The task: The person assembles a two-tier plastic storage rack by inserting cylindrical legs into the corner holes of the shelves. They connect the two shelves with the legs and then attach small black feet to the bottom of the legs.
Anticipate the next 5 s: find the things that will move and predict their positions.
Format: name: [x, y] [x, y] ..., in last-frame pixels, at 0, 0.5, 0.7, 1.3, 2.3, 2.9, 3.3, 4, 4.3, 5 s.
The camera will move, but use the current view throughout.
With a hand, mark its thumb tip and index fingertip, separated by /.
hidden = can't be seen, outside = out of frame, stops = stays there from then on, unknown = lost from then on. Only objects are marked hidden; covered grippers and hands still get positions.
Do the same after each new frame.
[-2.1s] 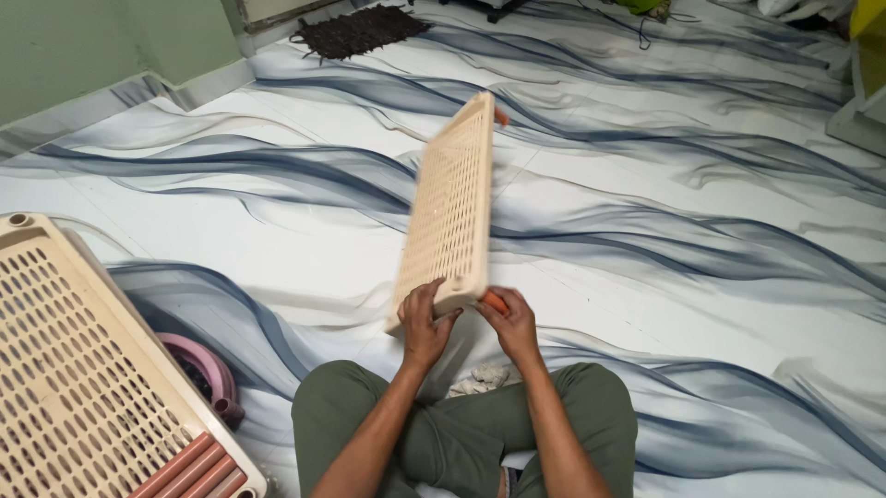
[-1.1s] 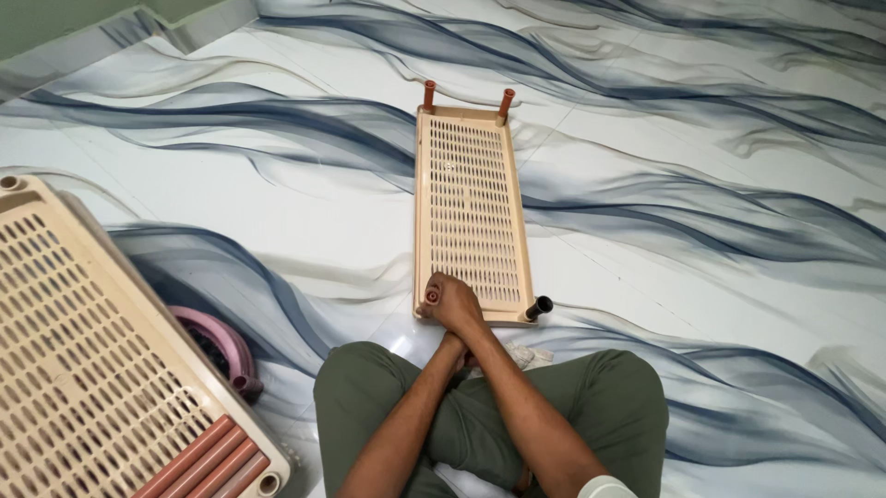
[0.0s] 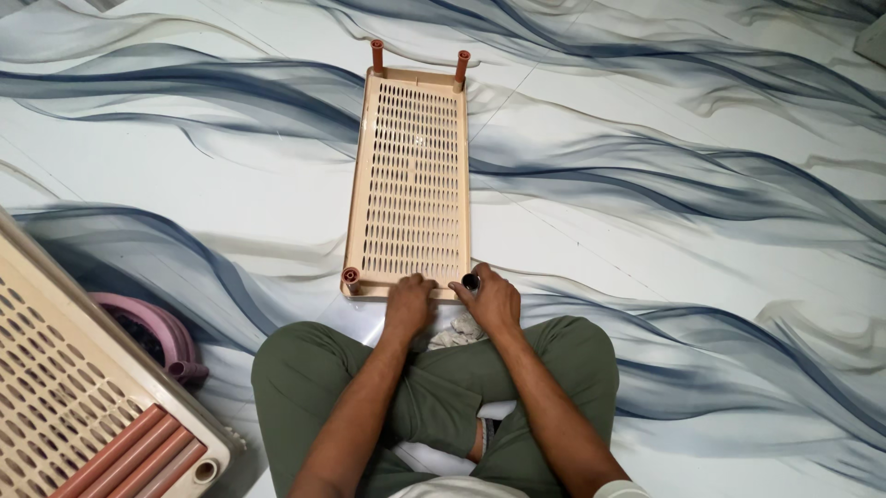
short black plastic foot: [471, 282] [468, 284] [467, 283] [464, 281] [446, 273] [391, 244] [149, 357] [129, 410] [139, 411] [128, 404]
left hand: [432, 307]/[433, 289] [437, 322]/[443, 296] [441, 324]/[445, 295] [441, 328]/[443, 294] [431, 275]/[433, 264] [370, 254]/[363, 241] [98, 384]/[83, 373] [73, 446]/[66, 444] [63, 450]/[47, 448] [358, 289]/[351, 260]
right hand: [452, 289]/[476, 281] [448, 285]/[474, 282] [454, 281]/[470, 276] [454, 292]/[464, 279] [453, 283]/[458, 265] [395, 263]/[400, 238] [153, 380]/[136, 353] [115, 424]/[87, 404] [139, 395]/[118, 386] [409, 279]/[411, 268]

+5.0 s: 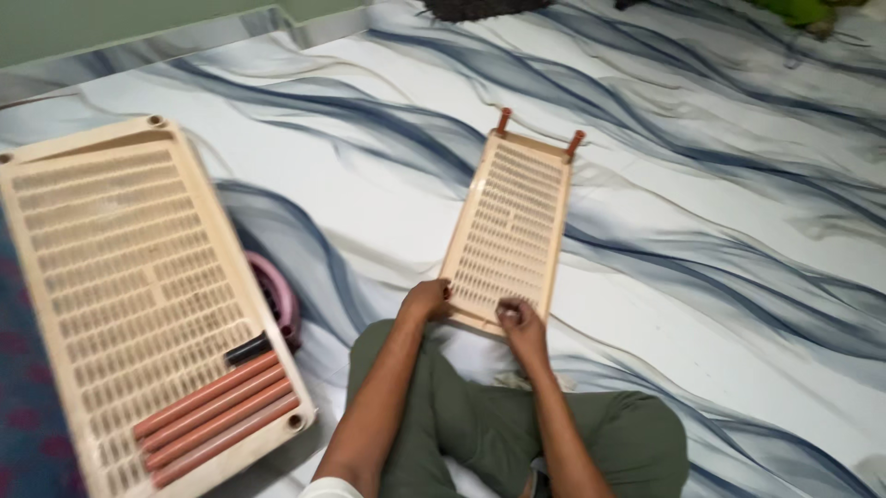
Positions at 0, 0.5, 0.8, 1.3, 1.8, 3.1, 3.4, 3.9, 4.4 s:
beige slotted plastic shelf with short legs: [508, 230] [530, 238] [530, 240] [532, 240] [541, 240] [540, 233] stops
short orange plastic leg: [442, 299] [442, 299] hidden hidden hidden hidden [525, 323] stops
left hand: [449, 308]/[449, 281] [464, 314]/[479, 297] [455, 315]/[472, 299] [457, 311]/[479, 300] [460, 319]/[493, 301] [475, 323]/[503, 307] stops
right hand: [499, 312]/[502, 303] [493, 332]/[516, 312] [465, 308]/[487, 308] [472, 323]/[479, 308] [497, 322]/[512, 321] [511, 324]/[526, 321] [517, 324]/[536, 325] stops

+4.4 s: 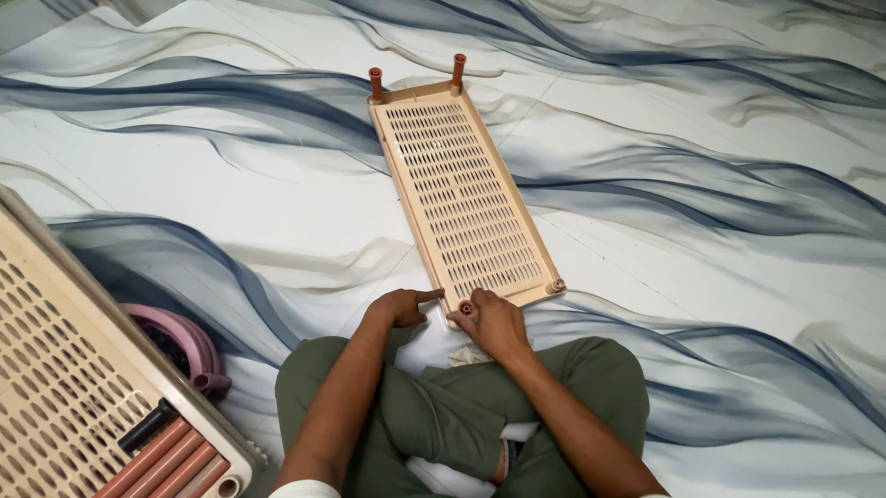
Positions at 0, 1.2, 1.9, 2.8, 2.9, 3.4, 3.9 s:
beige slotted plastic shelf with short legs: [462, 198] [432, 193] stops
left hand: [421, 321]/[443, 291] [421, 253]/[430, 252] stops
right hand: [453, 321]/[475, 306] [454, 293]/[481, 306] [454, 303]/[471, 301] [450, 304]/[461, 295] [455, 315]/[460, 290] [463, 306]/[472, 297] [450, 304]/[470, 303]

